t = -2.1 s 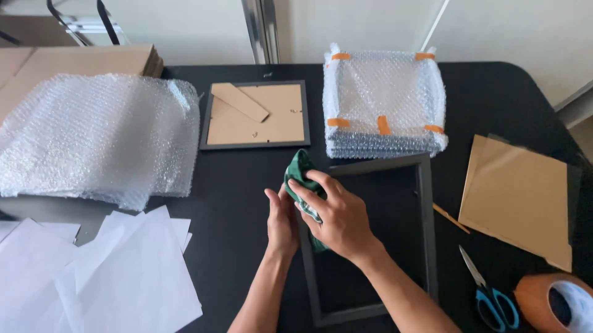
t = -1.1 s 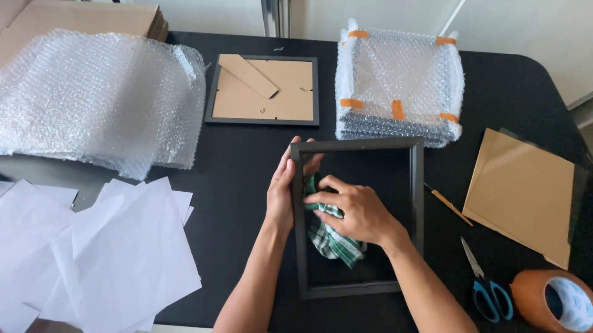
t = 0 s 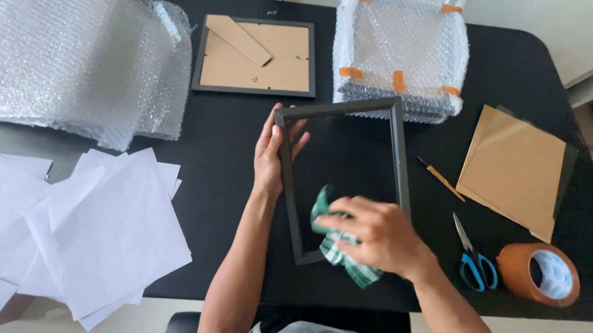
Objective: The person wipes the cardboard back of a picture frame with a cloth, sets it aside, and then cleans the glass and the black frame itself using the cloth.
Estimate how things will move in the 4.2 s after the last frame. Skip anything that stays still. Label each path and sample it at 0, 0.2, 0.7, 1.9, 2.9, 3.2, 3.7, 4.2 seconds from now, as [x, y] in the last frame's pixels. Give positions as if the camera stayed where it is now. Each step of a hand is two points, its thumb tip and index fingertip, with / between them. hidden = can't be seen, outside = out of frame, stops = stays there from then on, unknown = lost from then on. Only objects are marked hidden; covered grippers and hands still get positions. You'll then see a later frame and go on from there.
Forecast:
empty black picture frame: [343, 179] [337, 173] [333, 170] [337, 198] [335, 189] [336, 196] [327, 203] [330, 208]
green and white plaid cloth: [341, 240] [322, 261] [318, 277] [382, 290] [416, 278] [387, 290] [407, 269] [379, 182]
left hand: [278, 128]/[279, 106] [270, 127]/[269, 107] [270, 128]/[267, 107] [287, 155]/[272, 136] [350, 275]/[344, 259] [350, 276]/[344, 261] [367, 267]/[366, 257] [362, 273]/[363, 259]
right hand: [333, 238]/[318, 226] [316, 251]/[312, 229] [313, 267]/[305, 251] [370, 268]/[372, 262] [414, 257]/[413, 245] [380, 268]/[379, 254] [397, 244]/[394, 235] [370, 150]/[370, 146]

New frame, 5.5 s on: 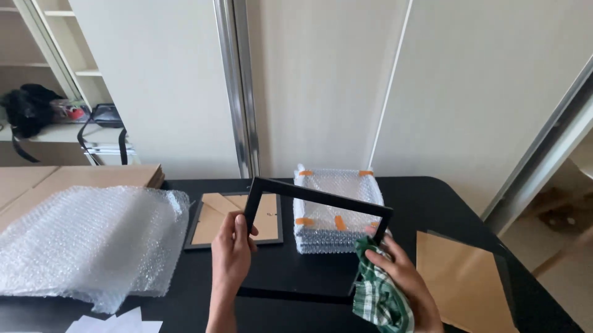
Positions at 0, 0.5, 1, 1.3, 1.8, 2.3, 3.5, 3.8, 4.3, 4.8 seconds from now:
empty black picture frame: [310, 245] [333, 260] [326, 272] [349, 277] [342, 277] [330, 274] [325, 270] [327, 268] [346, 277] [338, 274]
green and white plaid cloth: [378, 291] [386, 277] [400, 259] [340, 246] [362, 243] [364, 239] [338, 252] [359, 252] [327, 260] [333, 258]
left hand: [242, 217]/[255, 222] [260, 222]/[274, 226] [274, 226]/[276, 243] [295, 234]/[296, 251] [284, 230]/[286, 248] [268, 229]/[273, 248] [267, 231]/[268, 248] [274, 232]/[273, 249] [286, 232]/[293, 255] [278, 229]/[289, 253]
right hand: [367, 253]/[366, 228] [380, 235]/[380, 228] [413, 226]/[428, 218] [346, 233]/[357, 223] [371, 227]/[376, 216] [373, 227]/[379, 211] [344, 235]/[348, 214] [367, 231]/[369, 215] [329, 244]/[332, 224] [339, 237]/[342, 219]

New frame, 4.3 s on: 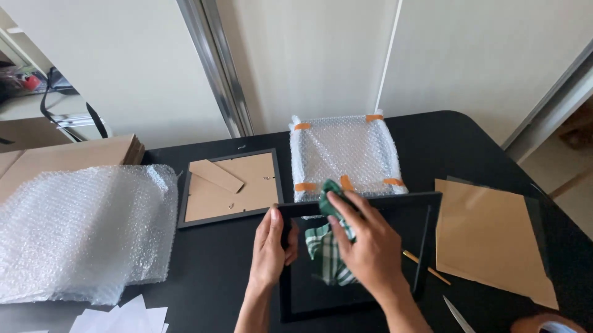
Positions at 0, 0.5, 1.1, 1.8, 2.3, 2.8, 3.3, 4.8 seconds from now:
empty black picture frame: [354, 256] [344, 253] [341, 251] [363, 261] [363, 260] [323, 235] [327, 257] [252, 123]
green and white plaid cloth: [330, 239] [338, 233] [371, 229] [302, 253] [300, 293] outside [314, 331] [279, 222]
left hand: [276, 210]/[289, 235] [267, 208]/[284, 233] [263, 205]/[277, 227] [277, 206]/[299, 208] [299, 218]/[303, 203] [257, 209]/[257, 194] [252, 227]/[252, 214] [204, 205]/[246, 202]
right hand: [331, 219]/[333, 194] [343, 208]/[346, 185] [379, 202]/[383, 180] [302, 248]/[288, 226] [304, 299]/[296, 291] [330, 320]/[330, 310] outside/[301, 321] [292, 223]/[272, 219]

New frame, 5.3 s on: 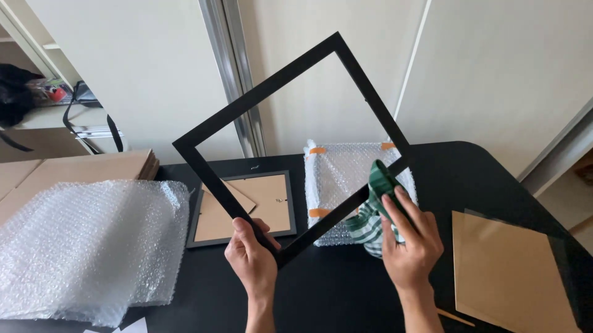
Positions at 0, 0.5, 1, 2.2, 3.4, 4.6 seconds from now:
empty black picture frame: [296, 151] [310, 154] [319, 148] [322, 216] [344, 207] [314, 158]
green and white plaid cloth: [375, 213] [355, 226] [303, 262] [418, 242] [429, 268] [328, 271]
left hand: [236, 221]/[273, 233] [240, 223]/[275, 241] [246, 221]/[276, 235] [227, 234]/[247, 266] [258, 223]/[277, 250] [268, 227]/[297, 237]
right hand: [379, 213]/[381, 199] [363, 227]/[369, 207] [304, 268]/[297, 250] [426, 222]/[428, 207] [422, 236]/[429, 224] [328, 258]/[326, 233]

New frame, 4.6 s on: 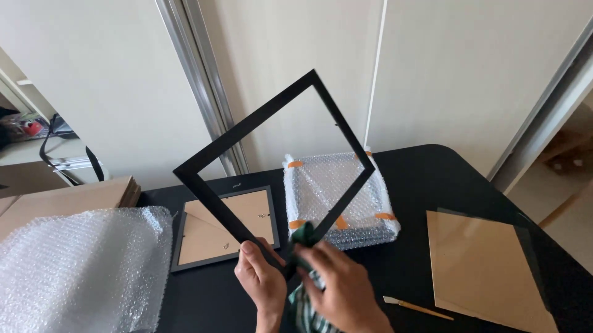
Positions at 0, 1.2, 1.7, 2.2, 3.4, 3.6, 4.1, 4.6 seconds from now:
empty black picture frame: [283, 174] [266, 175] [265, 178] [292, 188] outside outside outside outside
green and white plaid cloth: [308, 282] [284, 295] [378, 301] outside stops
left hand: [242, 245]/[273, 251] [215, 246]/[246, 253] [210, 247]/[241, 258] [217, 254]/[245, 262] outside/[261, 320] outside/[262, 315] outside/[270, 326] outside/[261, 313]
right hand: [303, 269]/[299, 245] [280, 293]/[277, 273] [350, 275]/[349, 261] [399, 246]/[387, 236] [379, 302]/[377, 286] [378, 291]/[380, 279] [396, 308]/[384, 289] outside/[381, 288]

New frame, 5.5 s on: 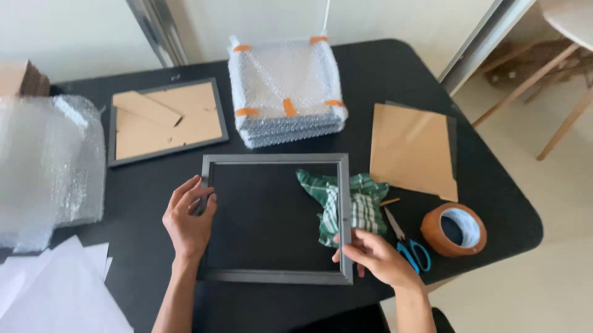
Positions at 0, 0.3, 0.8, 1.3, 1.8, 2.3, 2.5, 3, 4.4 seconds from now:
empty black picture frame: [276, 217] [370, 178] [480, 107] [446, 130] [428, 149] [426, 151] [429, 152] [434, 151] hidden
green and white plaid cloth: [347, 205] [347, 205] [347, 205] [347, 205] [347, 205] [347, 205] [347, 205] [348, 212] [68, 286]
left hand: [213, 197]/[213, 192] [292, 129]/[290, 117] [390, 132]/[386, 100] [392, 173]/[401, 152] [386, 185]/[390, 167] [381, 189]/[386, 168] [377, 188]/[383, 162] [358, 248]/[347, 194] [103, 307]/[82, 272]
right hand: [344, 247]/[334, 240] [435, 242]/[421, 227] [486, 198]/[493, 180] [458, 191]/[461, 176] [445, 203]/[445, 187] [437, 205]/[442, 190] [437, 202]/[443, 182] [362, 240]/[354, 205] [134, 288]/[109, 270]

